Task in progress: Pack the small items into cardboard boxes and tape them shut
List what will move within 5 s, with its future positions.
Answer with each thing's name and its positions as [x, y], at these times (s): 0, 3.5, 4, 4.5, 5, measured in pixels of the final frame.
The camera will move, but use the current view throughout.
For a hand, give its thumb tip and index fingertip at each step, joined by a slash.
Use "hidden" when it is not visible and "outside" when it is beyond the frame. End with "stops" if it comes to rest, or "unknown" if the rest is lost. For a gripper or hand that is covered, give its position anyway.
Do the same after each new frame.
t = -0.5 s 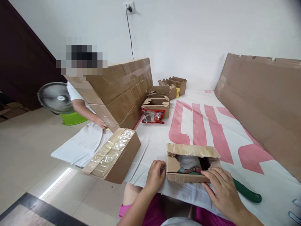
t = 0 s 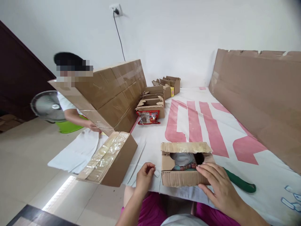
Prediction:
open cardboard box with torn flaps: [185, 166] [192, 167] [192, 167] [192, 167] [188, 170]

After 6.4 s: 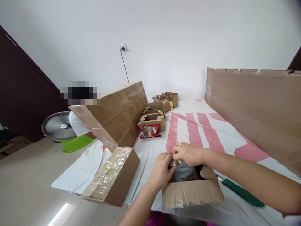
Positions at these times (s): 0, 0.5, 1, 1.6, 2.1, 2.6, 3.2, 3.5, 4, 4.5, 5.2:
right hand: [180, 162]/[178, 164] [182, 161]/[178, 162] [181, 165]/[180, 165] [187, 155]/[183, 156] [184, 157]/[181, 160] [191, 165]/[185, 165] [187, 165]/[187, 165] [185, 160]/[184, 161] [183, 156]/[182, 159] [185, 158]/[181, 158] [180, 159]/[180, 160]

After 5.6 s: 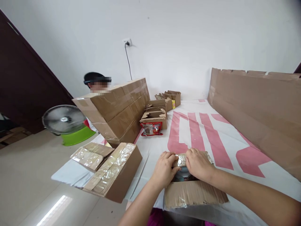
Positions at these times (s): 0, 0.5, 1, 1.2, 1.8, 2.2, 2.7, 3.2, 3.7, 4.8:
open cardboard box with torn flaps: [194, 183] [194, 181] [193, 183] [193, 185] [192, 181] [189, 183] [187, 182] [191, 182] [189, 177] [189, 169]
pack of wet wipes: [183, 175] [183, 175] [183, 175] [183, 175] [183, 175] [183, 175] [183, 175] [183, 175] [183, 175] [190, 170]
strip of clear tape: hidden [188, 151] [185, 154] [189, 153] [211, 157] outside outside hidden hidden hidden
left hand: [179, 169]/[179, 161] [179, 168]/[179, 161] [178, 169]/[179, 162] [179, 170]/[180, 162] [176, 167]/[179, 160] [176, 166]/[178, 159] [177, 164]/[178, 158] [176, 165]/[179, 158] [170, 146]/[168, 144] [166, 184]/[169, 184]
right hand: [187, 157]/[186, 158] [186, 150]/[187, 152] [189, 155]/[185, 153] [193, 157]/[189, 152] [218, 160]/[213, 154] outside outside [248, 210]/[242, 208] [212, 198]/[203, 177] [191, 163]/[191, 160]

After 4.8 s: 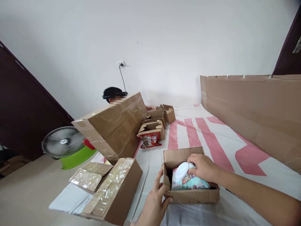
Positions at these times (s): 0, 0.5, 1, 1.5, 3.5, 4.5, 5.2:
open cardboard box with torn flaps: [189, 177] [166, 158] [141, 128] stops
pack of wet wipes: [188, 178] [221, 183] [204, 187] [194, 149] [154, 163] [148, 147] [145, 139]
left hand: [167, 196]/[170, 196] [150, 172]/[152, 173] [179, 185]/[176, 173] [189, 148]/[183, 143] [149, 174]/[145, 166] [152, 151]/[150, 150] [157, 151]/[152, 145]
right hand: [189, 170]/[189, 167] [232, 172]/[229, 170] [218, 195]/[216, 179] [198, 150]/[201, 141] [163, 171]/[164, 154] [166, 179]/[161, 169] [166, 178]/[162, 170]

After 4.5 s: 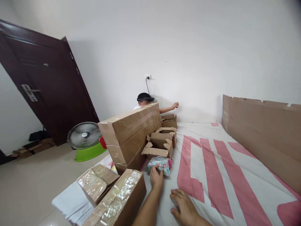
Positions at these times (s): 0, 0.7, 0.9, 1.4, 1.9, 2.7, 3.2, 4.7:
pack of wet wipes: [160, 165] [160, 153] stops
long taped cardboard box: [120, 201] [120, 201] [120, 201] [120, 201] [120, 201] [165, 179] [161, 181] [161, 181]
taped cardboard box: [98, 182] [98, 182] [98, 182] [98, 182] [98, 182] [98, 182] [101, 190] [128, 197]
left hand: [161, 168]/[159, 167] [167, 170]/[162, 161] [167, 166]/[161, 160] [168, 167]/[163, 162] outside [158, 215]/[149, 194] [104, 198]/[104, 191] [132, 219]/[129, 200]
right hand: [174, 213]/[169, 197] [174, 212]/[169, 198] [174, 211]/[169, 198] [174, 208]/[170, 199] [174, 207]/[170, 198] [179, 204]/[172, 198] [178, 201]/[173, 197] [177, 202]/[173, 199]

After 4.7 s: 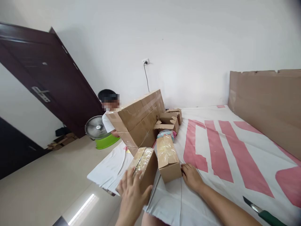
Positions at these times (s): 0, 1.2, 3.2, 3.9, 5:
long taped cardboard box: [168, 158] [212, 193] [214, 193] [219, 209] [213, 202]
green utility knife: [266, 215] outside hidden outside outside
left hand: [148, 184]/[144, 171] [184, 199]/[191, 191] [187, 202]/[179, 180] [184, 215]/[180, 195] [183, 205]/[183, 198]
right hand: [184, 172]/[180, 171] outside/[258, 214] [265, 222]/[252, 207] [260, 210]/[243, 189] outside/[250, 187]

